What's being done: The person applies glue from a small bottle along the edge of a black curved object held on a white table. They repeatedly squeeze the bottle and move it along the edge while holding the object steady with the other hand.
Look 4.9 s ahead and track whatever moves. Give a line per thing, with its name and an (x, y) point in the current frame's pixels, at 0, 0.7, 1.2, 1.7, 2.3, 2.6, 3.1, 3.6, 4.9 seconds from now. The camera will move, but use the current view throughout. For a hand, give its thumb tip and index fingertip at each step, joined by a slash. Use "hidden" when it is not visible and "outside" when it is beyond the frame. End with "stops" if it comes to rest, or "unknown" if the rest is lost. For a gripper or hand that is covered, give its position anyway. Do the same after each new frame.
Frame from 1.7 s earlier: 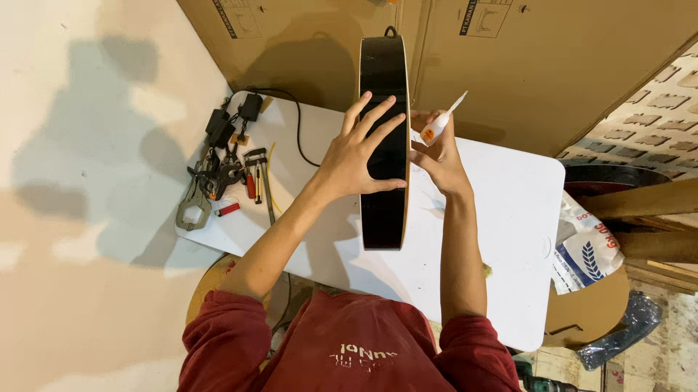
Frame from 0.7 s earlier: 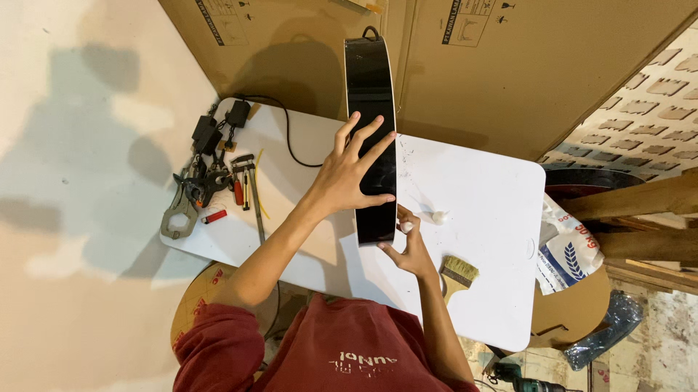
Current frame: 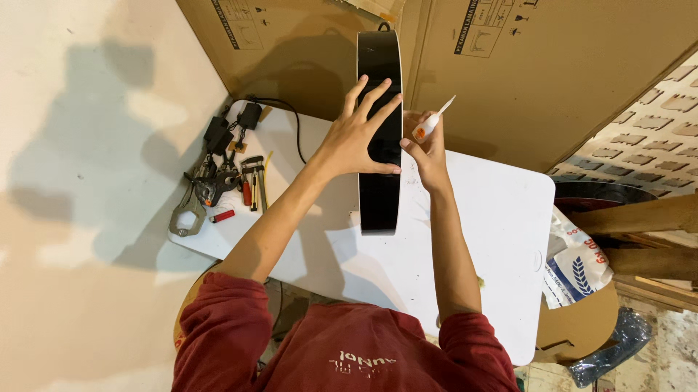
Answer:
small white glue bottle: (428, 125) (429, 122) (428, 123) (418, 77) (425, 78) (418, 103) stops
left hand: (399, 174)/(401, 96) (399, 167)/(404, 94) (400, 164)/(408, 109) (399, 165)/(407, 112) (401, 163)/(407, 109) (401, 163)/(406, 110) (400, 164)/(406, 110) (401, 168)/(406, 113) (403, 148)/(406, 111)
right hand: (392, 139)/(413, 120) (404, 135)/(421, 119) (401, 135)/(419, 119) (396, 91)/(409, 79) (403, 94)/(414, 83) (397, 131)/(410, 103) (399, 132)/(410, 102) stops

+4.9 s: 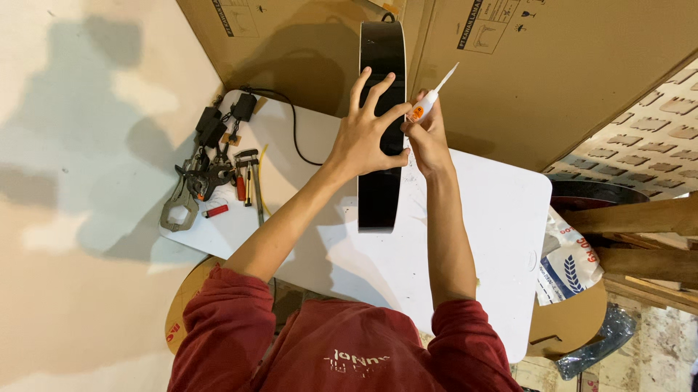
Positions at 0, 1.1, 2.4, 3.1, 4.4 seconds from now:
small white glue bottle: (424, 105) (435, 79) (460, 82) (476, 68) (405, 188)
right hand: (404, 128)/(416, 101) (418, 93)/(428, 81) (468, 87)/(448, 82) (465, 79)/(461, 63) (375, 200)/(396, 184)

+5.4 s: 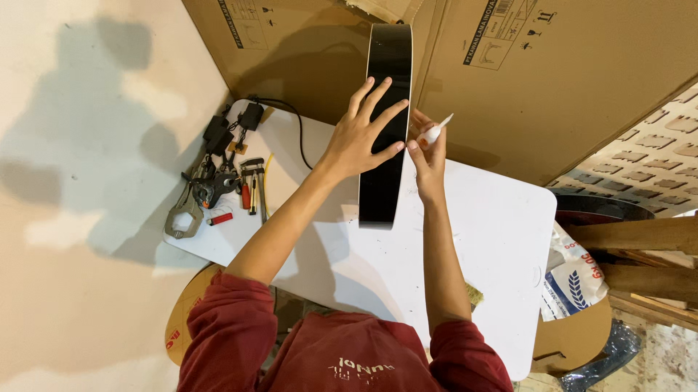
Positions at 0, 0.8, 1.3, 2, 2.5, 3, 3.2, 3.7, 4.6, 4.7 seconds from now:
black round casing with white edges: (386, 126) (385, 123) (377, 146) (378, 145) (374, 145) (374, 141) stops
small white glue bottle: (431, 135) (427, 119) (413, 149) (422, 134) (417, 146) (411, 153) (412, 154) (417, 153) stops
left hand: (403, 144)/(407, 102) (397, 153)/(398, 111) (372, 165)/(355, 119) (395, 160)/(399, 118) (389, 169)/(394, 121) (388, 162)/(393, 116) stops
right hand: (410, 141)/(421, 130) (400, 133)/(417, 116) (396, 153)/(402, 148) (399, 147)/(415, 130) (387, 172)/(412, 138) (378, 198)/(404, 147) (380, 196)/(405, 151) (387, 179)/(406, 144) stops

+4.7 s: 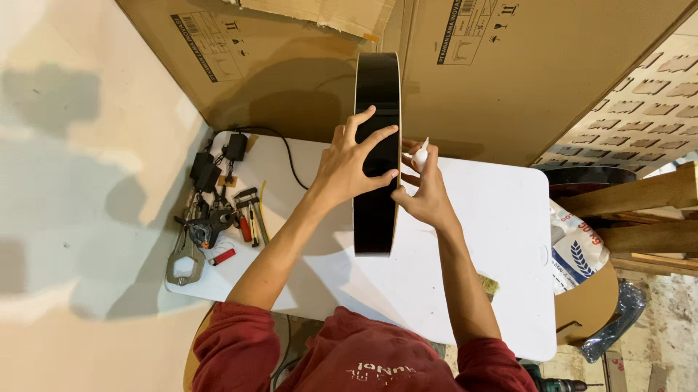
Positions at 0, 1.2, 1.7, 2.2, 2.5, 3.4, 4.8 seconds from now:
small white glue bottle: (421, 157) (413, 114) (448, 127) (451, 128) (455, 117) (416, 113) (417, 111)
left hand: (395, 174)/(394, 127) (397, 170)/(399, 146) (397, 167)/(402, 141) (396, 170)/(403, 144) (397, 170)/(403, 144) (396, 166)/(399, 146) (400, 172)/(401, 152)
right hand: (398, 192)/(408, 156) (397, 130)/(403, 119) (449, 137)/(439, 126) (453, 139)/(448, 125) (446, 130)/(440, 117) (395, 132)/(404, 120) (397, 126)/(404, 117)

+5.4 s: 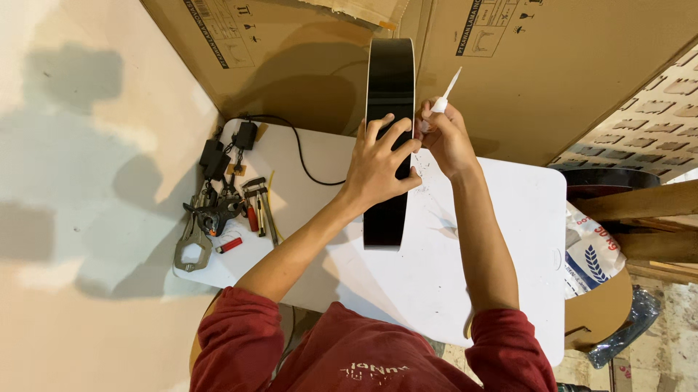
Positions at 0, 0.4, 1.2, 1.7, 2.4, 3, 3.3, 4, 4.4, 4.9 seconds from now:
small white glue bottle: (437, 109) (435, 108) (433, 110) (439, 120) (431, 141) (431, 140) (428, 135) (423, 164) (422, 174) (433, 176)
left hand: (411, 169)/(413, 150) (410, 170)/(412, 151) (412, 175)/(412, 153) (402, 155)/(415, 123) (402, 158)/(415, 120) (403, 158)/(408, 117) (402, 157)/(408, 118) (398, 151)/(409, 109) (402, 164)/(409, 102) (414, 155)/(433, 120)
right hand: (422, 112)/(424, 112) (412, 117)/(419, 112) (410, 121)/(419, 116) (413, 126)/(421, 123) (401, 150)/(417, 151) (404, 144)/(419, 149) (407, 144)/(417, 145) (397, 185)/(416, 164) (398, 195)/(414, 177) (410, 192)/(423, 179)

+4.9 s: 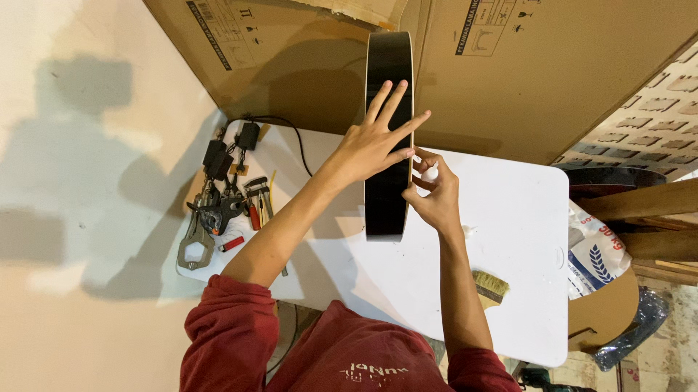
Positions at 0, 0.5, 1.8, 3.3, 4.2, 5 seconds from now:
small white glue bottle: (431, 173) (435, 178) (433, 104) (431, 106) (429, 113) (442, 117)
left hand: (412, 152)/(431, 117) (416, 151)/(415, 138) unknown
right hand: (408, 189)/(421, 176) (413, 186)/(425, 178) (408, 118)/(418, 110) (409, 123)/(418, 114) (404, 125)/(416, 119) (434, 126)/(430, 121)

